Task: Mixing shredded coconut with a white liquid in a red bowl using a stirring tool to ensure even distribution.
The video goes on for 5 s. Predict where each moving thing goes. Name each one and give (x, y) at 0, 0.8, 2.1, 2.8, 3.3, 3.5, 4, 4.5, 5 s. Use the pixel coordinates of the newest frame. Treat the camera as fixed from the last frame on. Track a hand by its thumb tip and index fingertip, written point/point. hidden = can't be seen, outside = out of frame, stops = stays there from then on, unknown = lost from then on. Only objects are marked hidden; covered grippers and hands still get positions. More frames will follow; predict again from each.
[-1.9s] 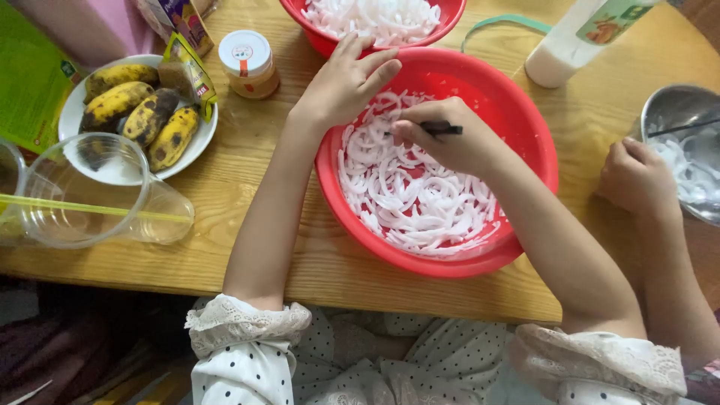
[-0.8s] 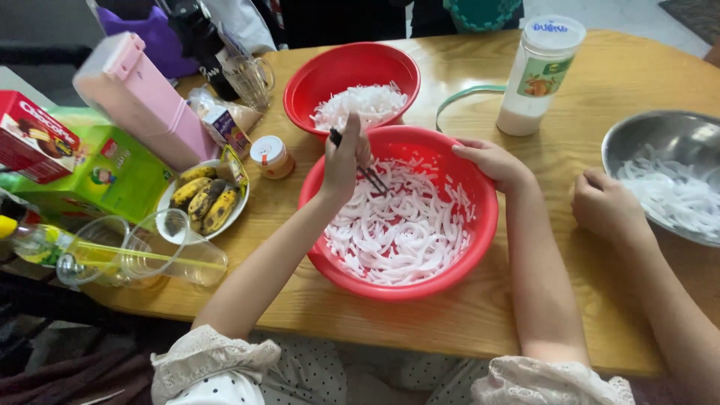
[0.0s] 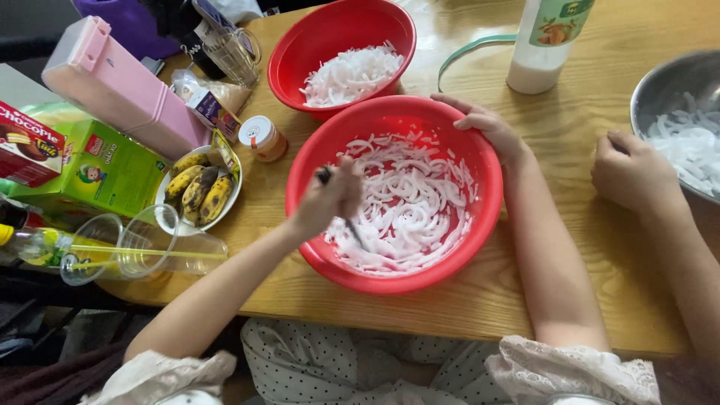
black chopsticks: (343, 211) (342, 160) (377, 196) (391, 161) (301, 153) (357, 126) (311, 218) (374, 152) (287, 182)
large red mixing bowl of coconut strips: (394, 195) (388, 211) (368, 199) (359, 203) (358, 203) (352, 205) (355, 202) (367, 198) (364, 198)
left hand: (339, 154)/(334, 198) (338, 108)/(355, 153) (361, 126)/(375, 173) (356, 95)/(374, 145) (280, 82)/(300, 131) (349, 66)/(361, 114) (312, 158)/(320, 211) (379, 107)/(391, 151) (276, 126)/(302, 168)
right hand: (454, 127)/(431, 96) (437, 141)/(418, 125) (419, 128)/(412, 114) (419, 127)/(415, 114) (419, 129)/(416, 119) (419, 126)/(418, 116) (419, 126)/(417, 117) (415, 130)/(412, 115) (408, 135)/(404, 118)

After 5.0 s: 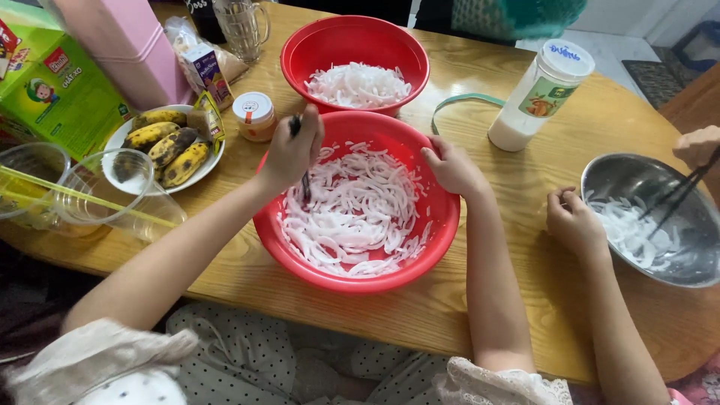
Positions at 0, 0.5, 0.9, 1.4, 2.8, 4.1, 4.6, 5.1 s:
black chopsticks: (302, 163) (354, 206) (306, 148) (369, 219) (409, 193) (315, 141) (375, 205) (379, 121)
left hand: (311, 105)/(319, 154) (377, 183)/(370, 221) (304, 96)/(313, 129) (396, 185)/(381, 239) (430, 161)/(423, 201) (304, 86)/(318, 122) (407, 160)/(398, 208) (406, 88)/(406, 110)

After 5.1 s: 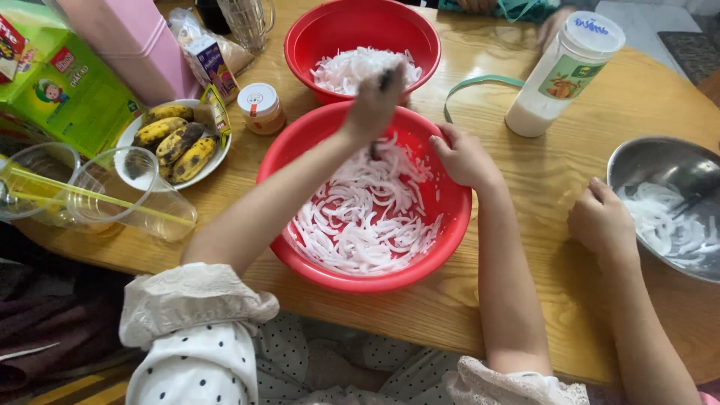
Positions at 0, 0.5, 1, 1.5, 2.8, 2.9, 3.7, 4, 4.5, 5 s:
black chopsticks: (380, 113) (299, 153) (282, 142) (306, 108) (344, 82) (349, 82) (427, 106) (378, 100) (449, 105) (477, 131)
large red mixing bowl of coconut strips: (363, 197) (369, 200) (376, 199) (374, 197) (383, 202) (385, 200) (377, 195) (380, 201) (371, 197) (358, 199)
left hand: (407, 76)/(409, 99) (320, 116)/(304, 139) (297, 105)/(279, 140) (317, 71)/(311, 103) (364, 40)/(355, 46) (368, 41)/(360, 50) (455, 92)/(461, 98) (408, 68)/(395, 97) (483, 82)/(455, 115) (516, 116)/(490, 146)
right hand: (433, 140)/(427, 125) (432, 142)/(428, 129) (431, 144)/(426, 132) (432, 138)/(430, 132) (433, 138)/(429, 133) (433, 138)/(429, 131) (430, 142)/(426, 133) (436, 128)/(422, 133) (441, 126)/(425, 141) (510, 149)/(505, 151)

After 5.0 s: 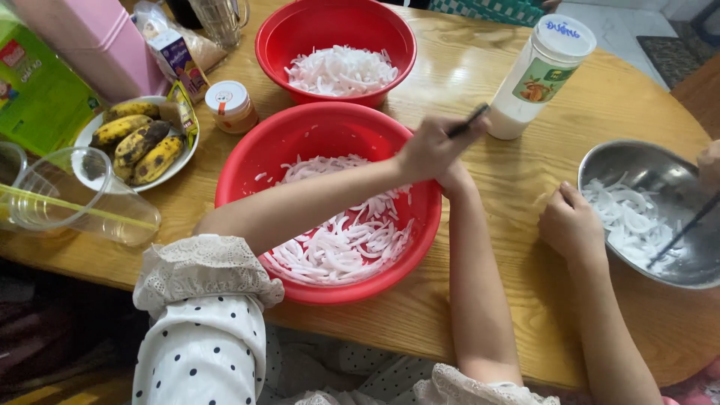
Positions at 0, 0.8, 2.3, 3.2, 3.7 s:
black chopsticks: (450, 135) (377, 202) (445, 298) (249, 264) (343, 286)
large red mixing bowl of coconut strips: (328, 204) (319, 239) (306, 241) (272, 219) (272, 219)
left hand: (488, 121)/(464, 151) (402, 210)/(383, 212) (456, 315)/(446, 292) (266, 275)/(273, 266) (351, 293)/(357, 299)
right hand: (488, 153)/(483, 155) (387, 147)/(378, 145) (384, 149)/(373, 148) (582, 199)/(584, 215) (552, 195)/(568, 219)

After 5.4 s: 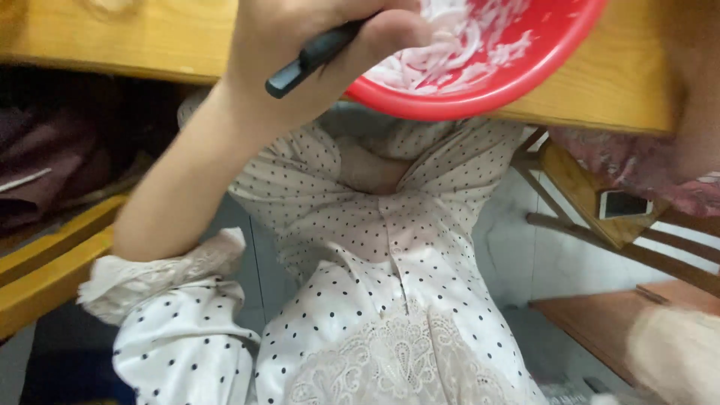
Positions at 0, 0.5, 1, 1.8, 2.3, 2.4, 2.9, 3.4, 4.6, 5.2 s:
black chopsticks: hidden (354, 52) (410, 0) outside outside outside outside outside outside outside
large red mixing bowl of coconut strips: (450, 34) (450, 34) (384, 31) (400, 27) (390, 24) (387, 23) (384, 15) (380, 16) (389, 10) outside

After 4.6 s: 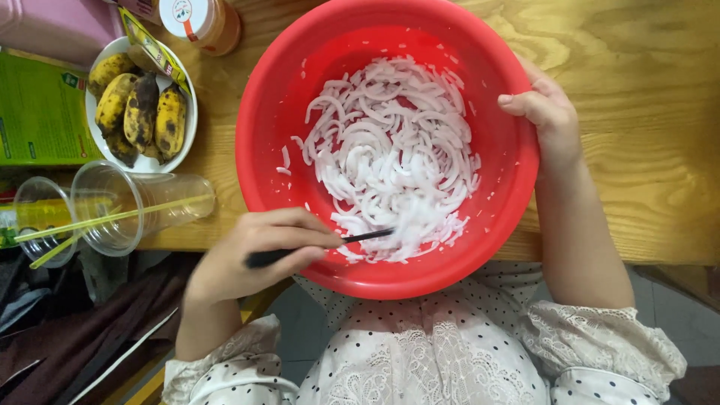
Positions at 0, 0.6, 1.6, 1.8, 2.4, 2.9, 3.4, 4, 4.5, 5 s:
black chopsticks: (321, 245) (211, 196) (270, 233) (301, 260) (352, 285) (387, 309) (388, 316) (347, 275) (299, 304) (369, 263)
large red mixing bowl of coconut strips: (387, 146) (400, 133) (435, 94) (435, 89) (424, 92) (416, 93) (409, 91) (403, 94) (374, 151) (372, 164)
left hand: (317, 257)/(334, 249) (193, 183)/(218, 170) (255, 254)/(276, 248) (280, 278)/(305, 270) (344, 325)/(361, 295) (373, 357)/(400, 346) (371, 349)/(391, 341) (340, 298)/(348, 289) (295, 335)/(311, 315) (372, 282)/(396, 273)
right hand: (503, 101)/(474, 48) (515, 103)/(497, 40) (561, 129)/(596, 49) (567, 132)/(595, 45) (568, 136)/(601, 54) (564, 142)/(584, 63) (558, 143)/(579, 66) (553, 145)/(575, 64) (508, 119)/(492, 56) (492, 100)/(466, 52)

